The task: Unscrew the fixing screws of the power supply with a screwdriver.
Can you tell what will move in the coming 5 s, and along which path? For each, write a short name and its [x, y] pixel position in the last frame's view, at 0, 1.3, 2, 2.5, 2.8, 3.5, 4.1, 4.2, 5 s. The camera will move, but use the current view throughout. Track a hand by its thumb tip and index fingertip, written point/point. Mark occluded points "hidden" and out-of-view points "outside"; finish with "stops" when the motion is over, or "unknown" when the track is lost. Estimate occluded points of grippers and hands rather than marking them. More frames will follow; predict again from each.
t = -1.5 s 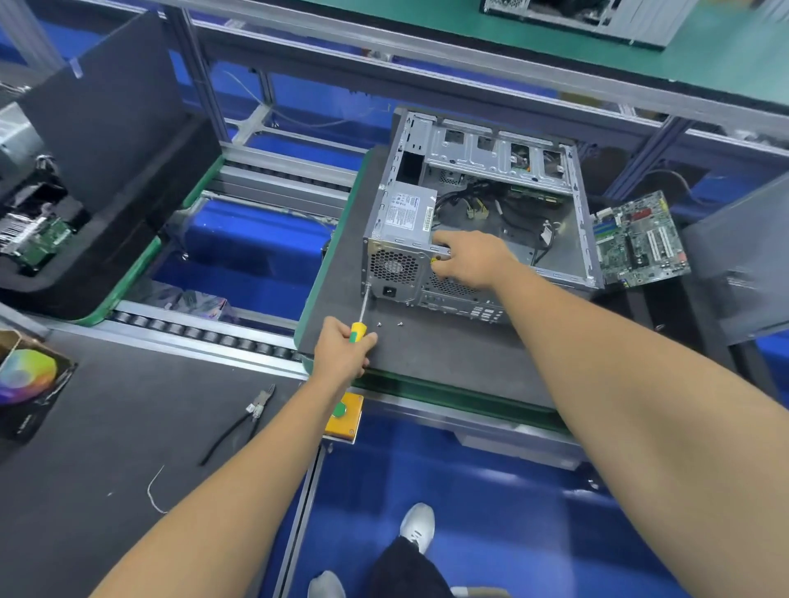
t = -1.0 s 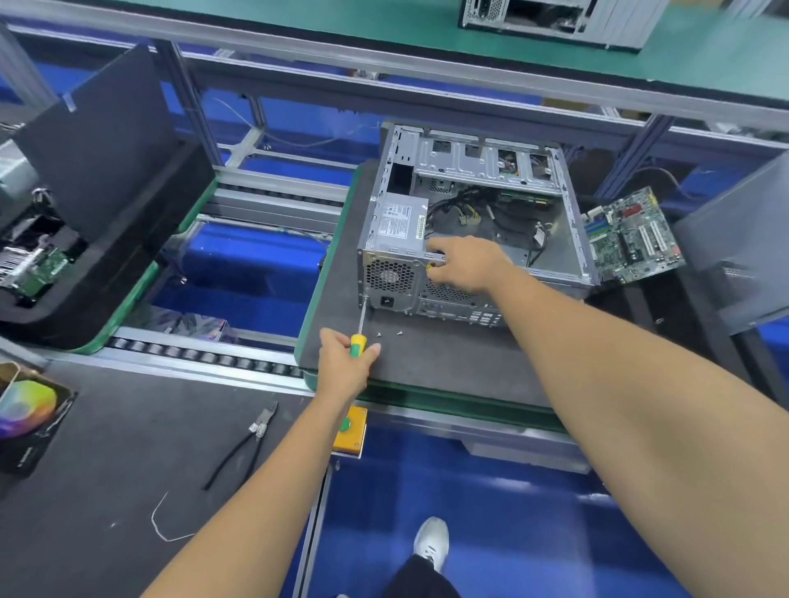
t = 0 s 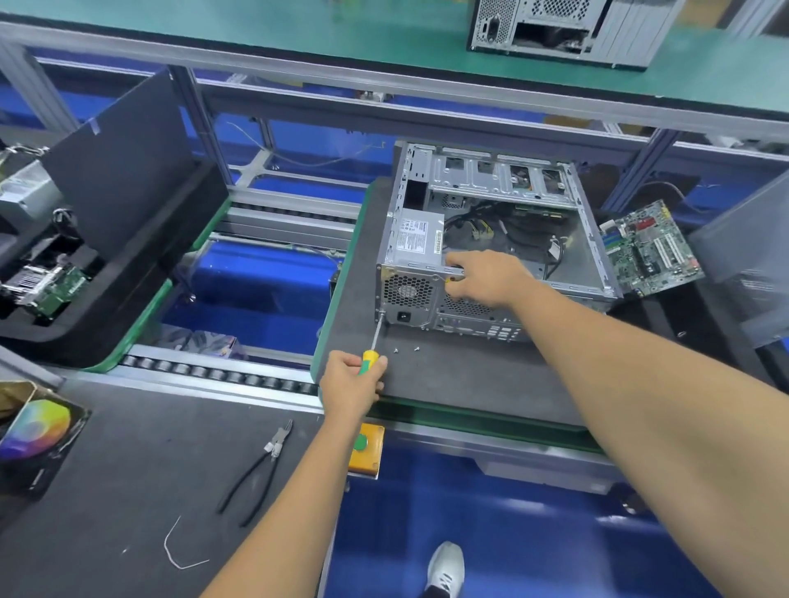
green and yellow screwdriver: [370, 358] [368, 356] [368, 358] [368, 358] [369, 358] [371, 356] [368, 373] [369, 374] [364, 382]
left hand: [382, 357]/[361, 364] [379, 353]/[357, 359] [379, 355]/[357, 362] [363, 346]/[370, 367] [375, 349]/[367, 360] [361, 337]/[371, 354] [370, 358]/[368, 374] stops
right hand: [449, 285]/[442, 271] [449, 284]/[443, 269] [414, 332]/[416, 319] [388, 327]/[387, 317] [393, 323]/[377, 317] [389, 311]/[381, 311] [393, 323]/[403, 322] [405, 327]/[398, 319] [403, 363]/[390, 343]

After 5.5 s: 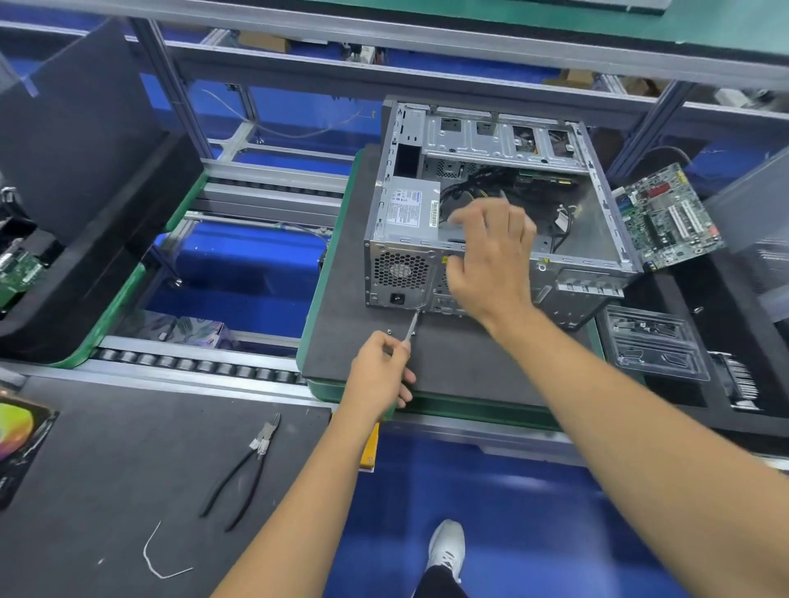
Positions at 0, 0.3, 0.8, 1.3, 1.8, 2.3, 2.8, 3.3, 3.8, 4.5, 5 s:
green and yellow screwdriver: [401, 353] [409, 347] [411, 352] [414, 355] [414, 355] [413, 352] [431, 367] [407, 355] [402, 353] [405, 345] [408, 347]
left hand: [405, 342]/[401, 356] [411, 339]/[408, 354] [422, 344]/[397, 344] [418, 355]/[403, 358] [427, 359]/[404, 358] [425, 354]/[406, 361] [424, 344]/[429, 363] [418, 357]/[401, 363] [411, 355]/[390, 362] [408, 337]/[395, 353] [427, 336]/[395, 340]
right hand: [463, 256]/[458, 223] [444, 259]/[434, 248] [444, 258]/[438, 251] [444, 258]/[436, 248] [443, 256]/[437, 239] [443, 255]/[437, 241] [443, 256]/[434, 244] [444, 258]/[438, 245] [442, 257]/[437, 240] [443, 255]/[435, 232] [443, 256]/[439, 240]

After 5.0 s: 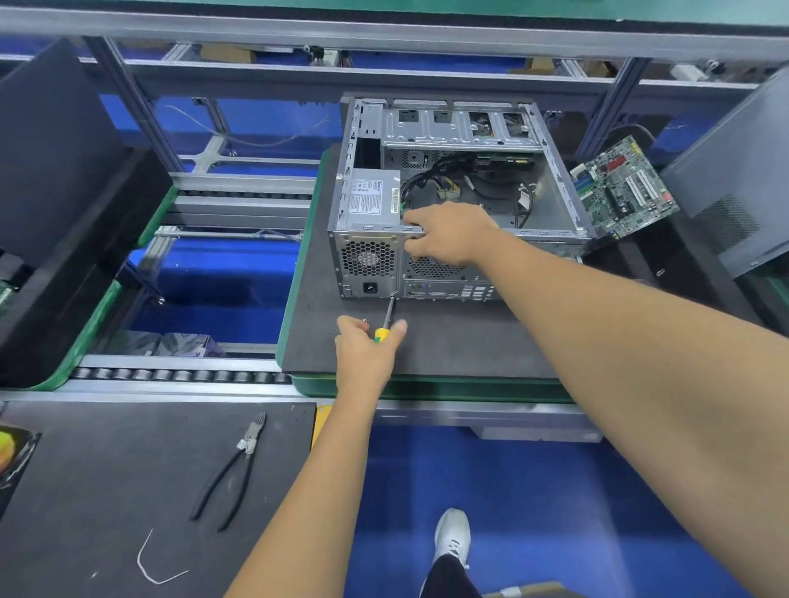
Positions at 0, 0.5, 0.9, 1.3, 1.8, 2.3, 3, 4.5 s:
green and yellow screwdriver: [382, 333] [391, 344] [386, 339] [387, 342] [375, 335] [357, 344] [353, 356] [340, 304]
left hand: [400, 320]/[369, 327] [410, 319]/[382, 327] [380, 313]/[387, 326] [385, 319]/[383, 319] [390, 328]/[379, 330] [370, 335]/[366, 339] [370, 348]/[368, 351] [363, 324]/[361, 315]
right hand: [407, 240]/[403, 226] [407, 240]/[401, 225] [407, 241]/[400, 221] [406, 241]/[400, 221] [408, 241]/[402, 224] [413, 245]/[416, 213] [389, 326]/[390, 325] [403, 318]/[409, 318]

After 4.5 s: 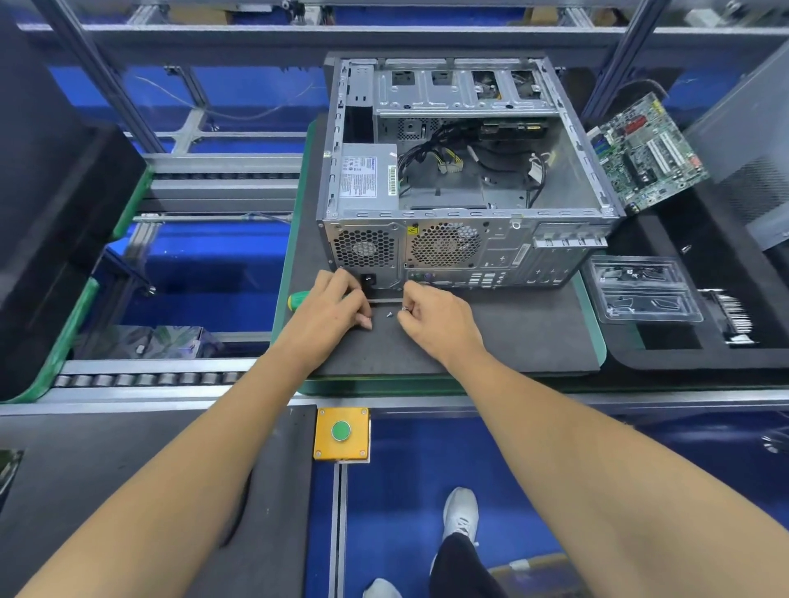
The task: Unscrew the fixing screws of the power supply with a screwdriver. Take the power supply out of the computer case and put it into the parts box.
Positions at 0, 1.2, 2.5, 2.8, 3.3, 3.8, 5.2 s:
green and yellow screwdriver: [335, 300] [356, 291] stops
grey metal power supply: [366, 200] [366, 200] [366, 200] [366, 200] [366, 198] [371, 200] [381, 193]
left hand: [362, 319]/[359, 310] [488, 325]/[488, 328] [627, 159]/[622, 160] [417, 111]/[413, 112] [404, 155]/[402, 132] [401, 146]/[401, 105] [419, 137]/[408, 94]
right hand: [405, 313]/[412, 312] [502, 313]/[508, 315] [660, 122]/[655, 139] [463, 166]/[472, 180] [423, 204]/[435, 230] [402, 222]/[406, 212] [408, 233]/[405, 214]

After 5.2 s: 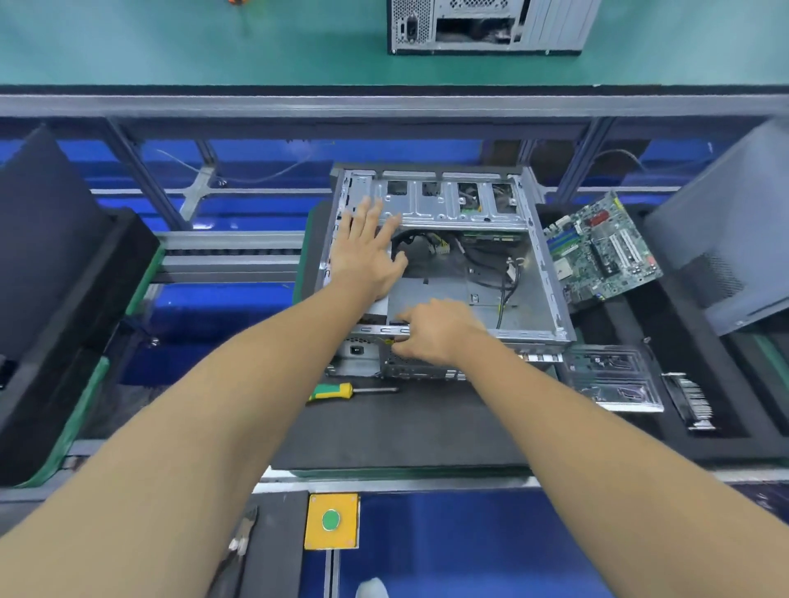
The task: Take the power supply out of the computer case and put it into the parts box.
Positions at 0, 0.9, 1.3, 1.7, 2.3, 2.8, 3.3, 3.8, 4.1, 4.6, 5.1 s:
grey metal power supply: [370, 298] [379, 286] [389, 279] [390, 271] [380, 266] [371, 234] [343, 248] [313, 253] [338, 243] [361, 218] [406, 239]
left hand: [403, 251]/[394, 213] [419, 252]/[409, 217] [419, 264]/[393, 219] [426, 270]/[366, 225] [412, 224]/[350, 183] [348, 171]/[341, 225] [317, 204]/[331, 239] [307, 165]/[287, 214] [354, 171]/[328, 172] [365, 214]/[398, 138] [383, 243]/[459, 202]
right hand: [392, 341]/[391, 317] [386, 328]/[415, 302] [381, 324]/[414, 297] [403, 304]/[415, 301] [424, 283]/[418, 276] [457, 233]/[429, 228] [419, 230]/[387, 236] [407, 240]/[388, 254] [424, 244]/[431, 226] [454, 282]/[453, 263] [492, 293]/[476, 272]

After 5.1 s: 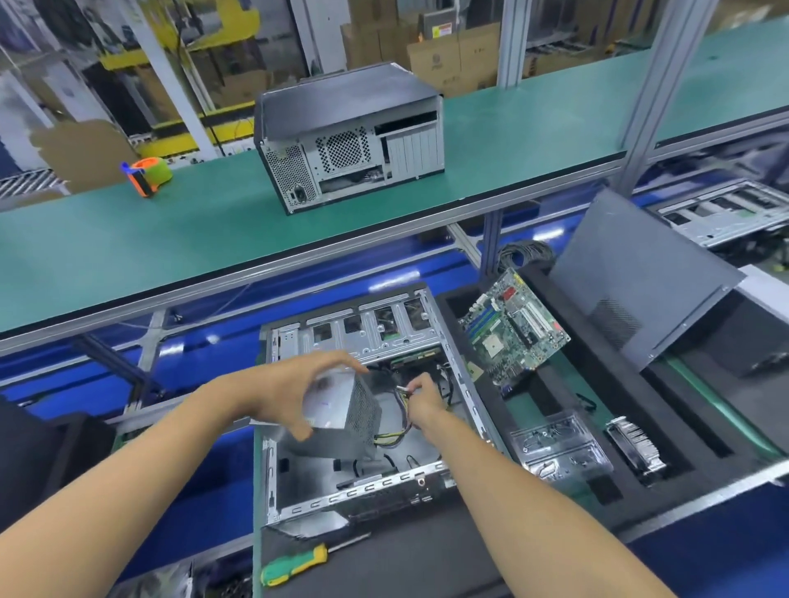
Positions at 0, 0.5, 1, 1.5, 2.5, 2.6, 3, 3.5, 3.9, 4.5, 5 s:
green and yellow screwdriver: [314, 556] [314, 556] [314, 556] [314, 556] [335, 544] [336, 543] [340, 541] [343, 532] stops
grey metal power supply: [327, 417] [336, 429] [324, 425] stops
black-handled cutting pliers: hidden hidden hidden hidden outside outside outside outside outside outside [419, 398]
left hand: [305, 434]/[363, 371] [320, 434]/[362, 386] [323, 438]/[361, 377] [311, 500]/[305, 483] unknown
right hand: [430, 411]/[410, 395] [422, 414]/[406, 400] [415, 419]/[405, 415] [417, 416]/[413, 414] unknown

